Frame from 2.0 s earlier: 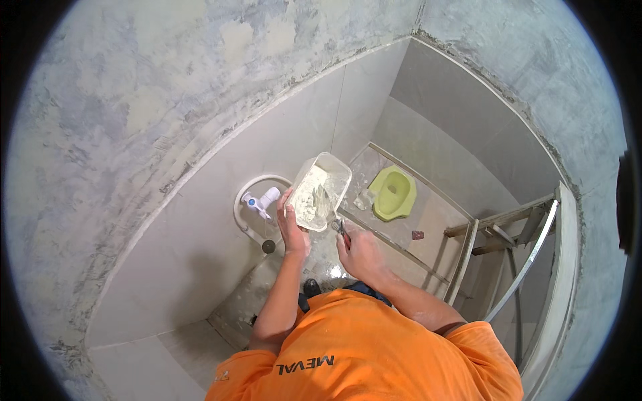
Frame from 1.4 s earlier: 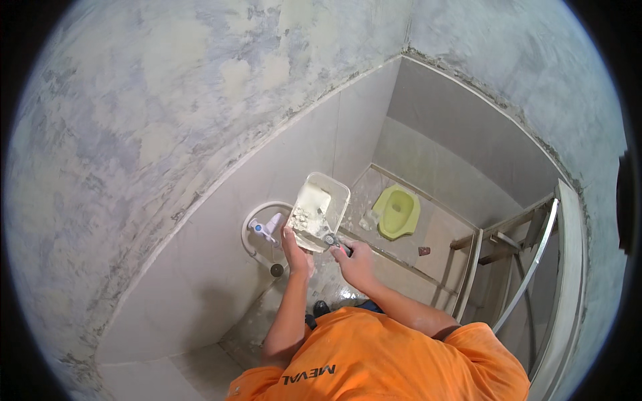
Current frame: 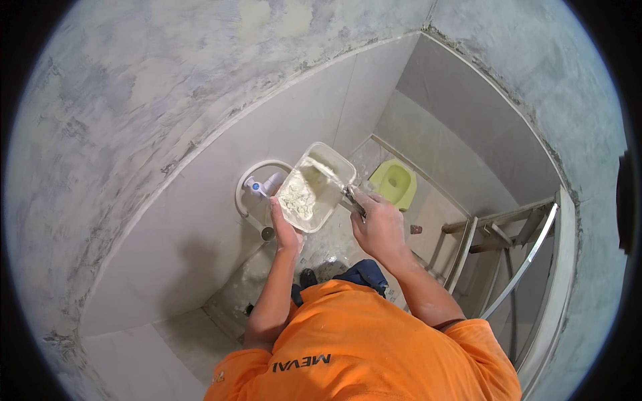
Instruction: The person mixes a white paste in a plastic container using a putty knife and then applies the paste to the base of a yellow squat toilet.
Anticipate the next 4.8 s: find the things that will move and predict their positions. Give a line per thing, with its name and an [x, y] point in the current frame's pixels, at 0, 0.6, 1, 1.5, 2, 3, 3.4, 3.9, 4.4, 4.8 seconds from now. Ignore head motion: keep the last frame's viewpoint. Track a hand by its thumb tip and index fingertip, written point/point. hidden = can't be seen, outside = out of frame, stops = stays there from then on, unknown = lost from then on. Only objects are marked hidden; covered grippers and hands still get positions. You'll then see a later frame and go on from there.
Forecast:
translucent plastic container of white paste: [315, 187] [324, 184] [329, 187] [317, 197] [330, 196] [309, 185] [303, 181] [296, 179] [314, 187] [311, 207]
putty knife with black and red handle: [341, 186] [320, 209] [337, 194] [323, 213] [336, 207] [320, 214] [326, 207] [311, 215] [315, 222] [310, 223]
left hand: [271, 198]/[287, 186] [287, 196]/[295, 181] [280, 192]/[296, 180] [267, 199]/[287, 189] [281, 192]/[300, 183] [258, 202]/[274, 180] [258, 203]/[268, 181] [248, 201]/[262, 179] [278, 198]/[285, 186] [274, 214]/[299, 208]
right hand: [356, 216]/[349, 195] [337, 236]/[329, 213] [351, 223]/[343, 202] [355, 229]/[342, 212] [342, 235]/[339, 217] [341, 234]/[339, 219] [345, 227]/[347, 209] [322, 228]/[326, 228] [322, 225]/[319, 234] [316, 232]/[314, 211]

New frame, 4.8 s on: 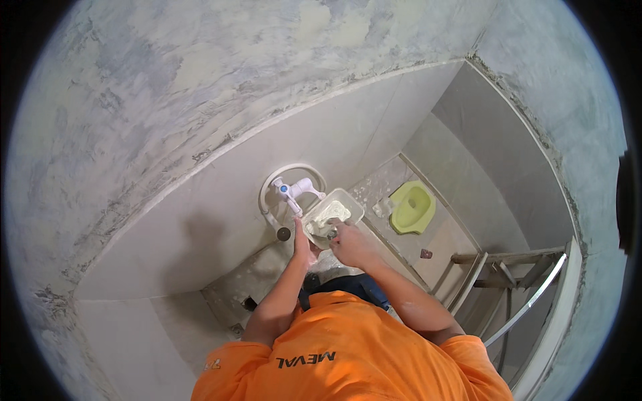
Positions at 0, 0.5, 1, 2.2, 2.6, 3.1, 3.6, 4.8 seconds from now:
translucent plastic container of white paste: [332, 217] [314, 208] [305, 212] [336, 219] [363, 219] [357, 203] [349, 202] [352, 195]
putty knife with black and red handle: [330, 233] [310, 213] [312, 222] [337, 236] [360, 234] [375, 222] [372, 220] [355, 207]
left hand: [295, 216]/[320, 214] [278, 213]/[303, 209] [276, 213]/[302, 209] [302, 217]/[322, 216] [329, 207]/[343, 207] [314, 199]/[337, 194] [305, 202]/[324, 195] [302, 195]/[322, 184]
right hand: [334, 242]/[335, 222] [316, 233]/[310, 207] [307, 200]/[313, 204] [336, 243]/[345, 239] [362, 242]/[366, 240] [381, 249]/[387, 232] [380, 244]/[382, 225] [363, 230]/[359, 214]

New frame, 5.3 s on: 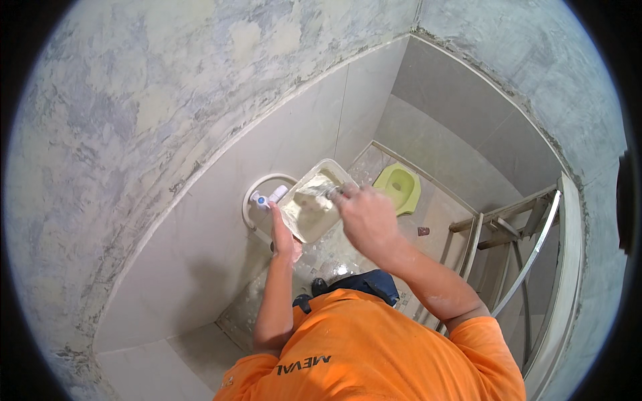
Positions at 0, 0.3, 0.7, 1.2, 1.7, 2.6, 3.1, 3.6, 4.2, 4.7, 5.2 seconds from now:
translucent plastic container of white paste: [316, 199] [312, 197] [312, 191] [324, 195] [292, 182] [273, 190] [294, 195] [277, 197] [277, 192] [277, 185] [284, 186]
putty knife with black and red handle: [327, 193] [315, 212] [318, 204] [317, 207] [314, 183] [290, 224] [307, 213] [305, 223] [315, 226] [323, 214] [321, 233]
left hand: [269, 204]/[290, 192] [263, 202]/[287, 191] [268, 201]/[293, 189] [269, 201]/[290, 189] [239, 202]/[260, 179] [238, 202]/[244, 186] [246, 213]/[260, 196] [237, 218]/[260, 203] [236, 210]/[262, 194] [236, 208]/[262, 189] [239, 205]/[266, 188]
right hand: [350, 210]/[339, 197] [338, 231]/[326, 216] [337, 231]/[327, 212] [327, 235]/[320, 212] [331, 212]/[328, 193] [302, 229]/[303, 243] [316, 224]/[315, 229] [333, 240]/[322, 222] [341, 252]/[325, 233] [336, 231]/[334, 237] [333, 237]/[333, 251]

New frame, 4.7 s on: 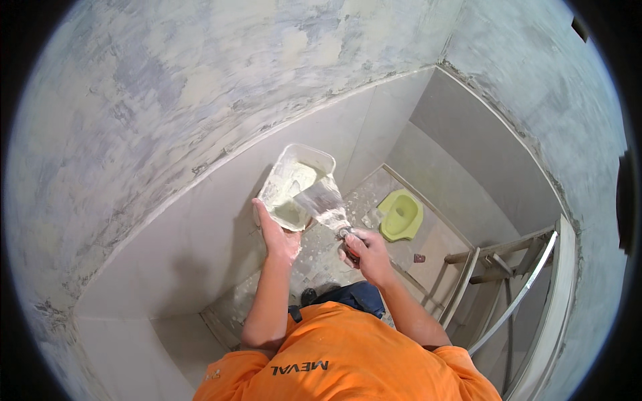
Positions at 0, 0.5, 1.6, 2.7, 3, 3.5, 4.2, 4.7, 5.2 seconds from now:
translucent plastic container of white paste: [297, 186] [303, 189] [279, 203] [302, 197] [308, 200] [308, 205] [312, 193] [319, 187] [319, 188]
putty knife with black and red handle: [336, 220] [329, 239] [312, 210] [327, 215] [331, 200] [325, 195] [328, 221] [322, 217] [334, 215]
left hand: [254, 199]/[281, 187] [257, 198]/[285, 187] [252, 215]/[249, 202] [258, 202]/[272, 191] [266, 203]/[278, 195] [266, 204]/[280, 197] [266, 205]/[277, 188] [281, 200]/[288, 187] [274, 201]/[296, 187]
right hand: [346, 237]/[342, 243] [341, 244]/[338, 258] [335, 228]/[339, 228] [347, 228]/[345, 212] [343, 227]/[343, 208] [341, 220]/[334, 206] [336, 235]/[339, 236] [331, 222]/[329, 232] [351, 232]/[351, 219]

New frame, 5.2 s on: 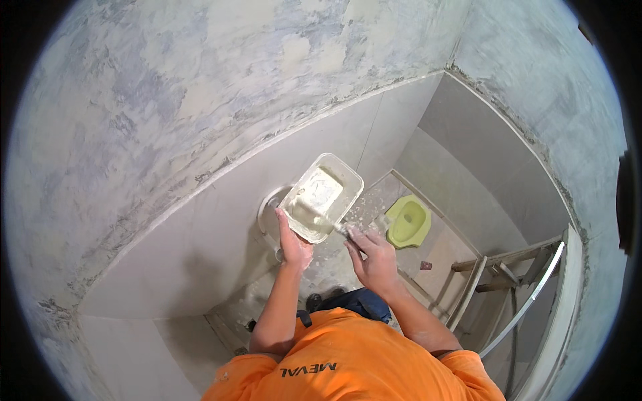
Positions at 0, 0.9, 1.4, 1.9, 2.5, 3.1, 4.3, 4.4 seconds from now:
translucent plastic container of white paste: [321, 197] [327, 204] [304, 216] [310, 215] [303, 212] [303, 212] [299, 218] [299, 220]
putty knife with black and red handle: [334, 226] [329, 235] [335, 227] [315, 235] [315, 233] [301, 225] [314, 223] [317, 224]
left hand: [276, 210]/[298, 196] [285, 215]/[298, 202] [254, 223]/[273, 204] [266, 220]/[282, 207] [257, 221]/[281, 208] [259, 219]/[282, 209] [255, 219]/[271, 206] [254, 220]/[270, 207]
right hand: [351, 244]/[352, 230] [339, 250]/[343, 247] [350, 235]/[361, 240] [323, 241]/[323, 256] [333, 251]/[336, 236] [325, 252]/[316, 231] [331, 239]/[333, 230] [333, 238]/[336, 231]

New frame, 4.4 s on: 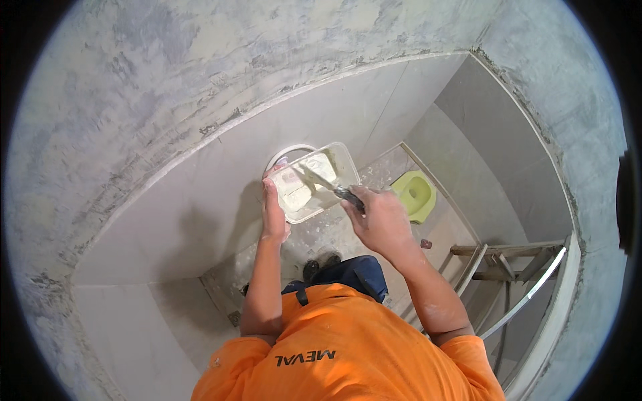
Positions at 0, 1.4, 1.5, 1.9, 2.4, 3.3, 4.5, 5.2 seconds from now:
translucent plastic container of white paste: [312, 182] [315, 173] [317, 174] [328, 186] [322, 183] [327, 166] [322, 185] [329, 200]
putty knife with black and red handle: [334, 188] [332, 197] [334, 195] [341, 200] [354, 200] [346, 197] [352, 208] [333, 208]
left hand: [263, 179]/[281, 166] [269, 179]/[293, 168] [269, 179]/[293, 169] [304, 186]/[306, 171] [274, 184]/[290, 167] [276, 172]/[300, 160] [282, 187]/[288, 168] [298, 184]/[310, 176]
right hand: [350, 206]/[353, 199] [347, 223]/[350, 204] [351, 221]/[355, 203] [347, 225]/[350, 208] [359, 224]/[364, 218] [357, 220]/[361, 205] [369, 224]/[372, 214] [346, 218]/[347, 212]

